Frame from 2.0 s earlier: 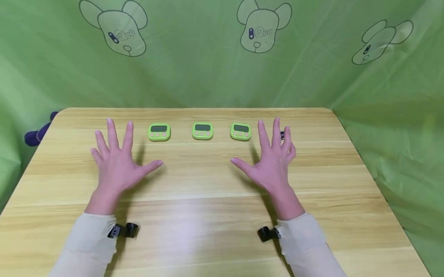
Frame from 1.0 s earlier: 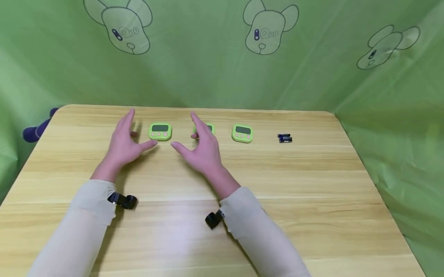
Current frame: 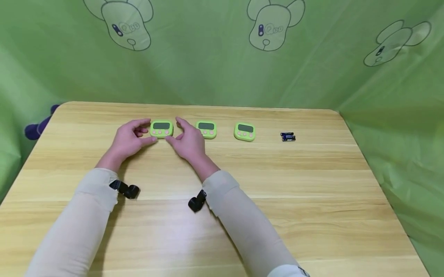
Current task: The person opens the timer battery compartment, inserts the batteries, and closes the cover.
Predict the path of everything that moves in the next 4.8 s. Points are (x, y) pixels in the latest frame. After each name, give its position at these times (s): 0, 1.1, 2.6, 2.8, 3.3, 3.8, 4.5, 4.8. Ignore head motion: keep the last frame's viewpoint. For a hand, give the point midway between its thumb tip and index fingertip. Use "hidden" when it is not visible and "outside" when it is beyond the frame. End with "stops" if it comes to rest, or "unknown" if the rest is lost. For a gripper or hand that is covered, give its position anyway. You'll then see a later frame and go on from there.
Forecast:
green digital timer: (162, 129) (162, 130) (201, 157) (201, 157) (203, 154) (200, 157) (200, 162) (200, 163)
left hand: (165, 130) (168, 131) (203, 158) (204, 159) (204, 158) (204, 154) (206, 157) (207, 158)
right hand: (183, 127) (181, 132) (221, 158) (221, 161) (221, 159) (220, 164) (218, 159) (217, 159)

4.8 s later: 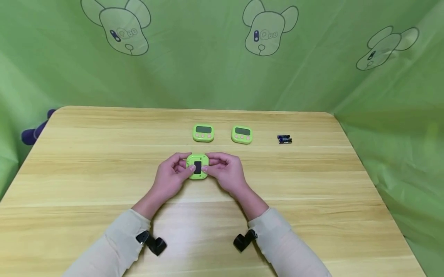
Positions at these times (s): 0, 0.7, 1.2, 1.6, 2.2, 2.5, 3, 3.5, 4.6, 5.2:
green battery cover: (205, 166) (206, 166) (206, 165) (208, 166) (224, 166) (228, 167) stops
right hand: (215, 162) (215, 163) (215, 162) (218, 162) (235, 162) (239, 163) (240, 163) (255, 159) (296, 143) (295, 141)

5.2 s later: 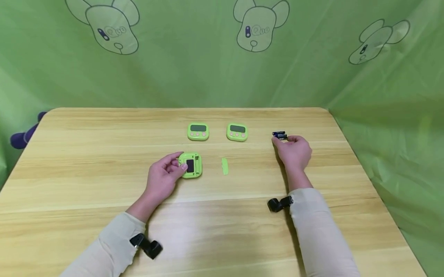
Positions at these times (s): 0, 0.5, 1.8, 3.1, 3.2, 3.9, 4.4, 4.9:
dark AAA battery: (280, 138) (281, 140) (251, 152) (201, 166) (200, 167) (197, 169) (196, 167) (197, 166)
right hand: (290, 138) (290, 139) (261, 154) (213, 168) (212, 169) (207, 171) (210, 169) (208, 165)

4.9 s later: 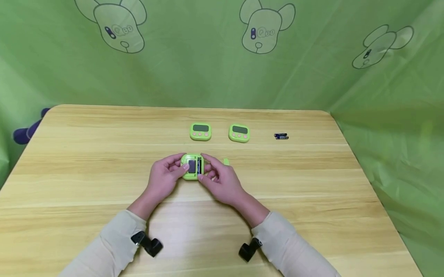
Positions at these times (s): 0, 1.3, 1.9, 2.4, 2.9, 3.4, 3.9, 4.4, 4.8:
green battery cover: (227, 162) hidden (227, 164) (225, 165) (221, 165) (205, 167) (201, 167) stops
right hand: (211, 165) (219, 163) (236, 161) (236, 165) (231, 165) (218, 166) (215, 164) stops

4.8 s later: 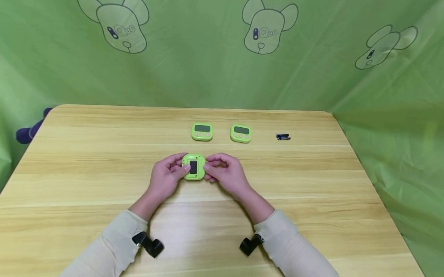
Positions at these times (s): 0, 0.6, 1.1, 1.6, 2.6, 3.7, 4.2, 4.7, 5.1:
green digital timer: (194, 167) (193, 169) (192, 165) (191, 158) (172, 144) (159, 132) stops
left hand: (201, 161) (201, 161) (199, 157) (196, 156) (175, 147) (163, 134) (156, 135) (187, 145) (203, 139)
right hand: (215, 164) (213, 167) (211, 165) (210, 163) (191, 148) (177, 135) (181, 139) (210, 151) (223, 144)

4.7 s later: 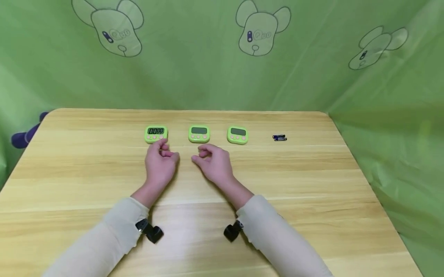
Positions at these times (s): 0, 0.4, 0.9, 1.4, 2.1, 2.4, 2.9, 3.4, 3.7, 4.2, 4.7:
green digital timer: (199, 134) (199, 134) (199, 134) (200, 136) (201, 149) (202, 156) (202, 157) (199, 161) (198, 162) stops
left hand: (184, 147) (200, 141) (203, 135) (204, 137) (204, 151) (205, 158) (206, 156) (204, 155) (203, 157) (205, 159) (207, 160)
right hand: (207, 152) (220, 146) (218, 136) (218, 138) (221, 152) (221, 160) (220, 163) (217, 168) (220, 163) stops

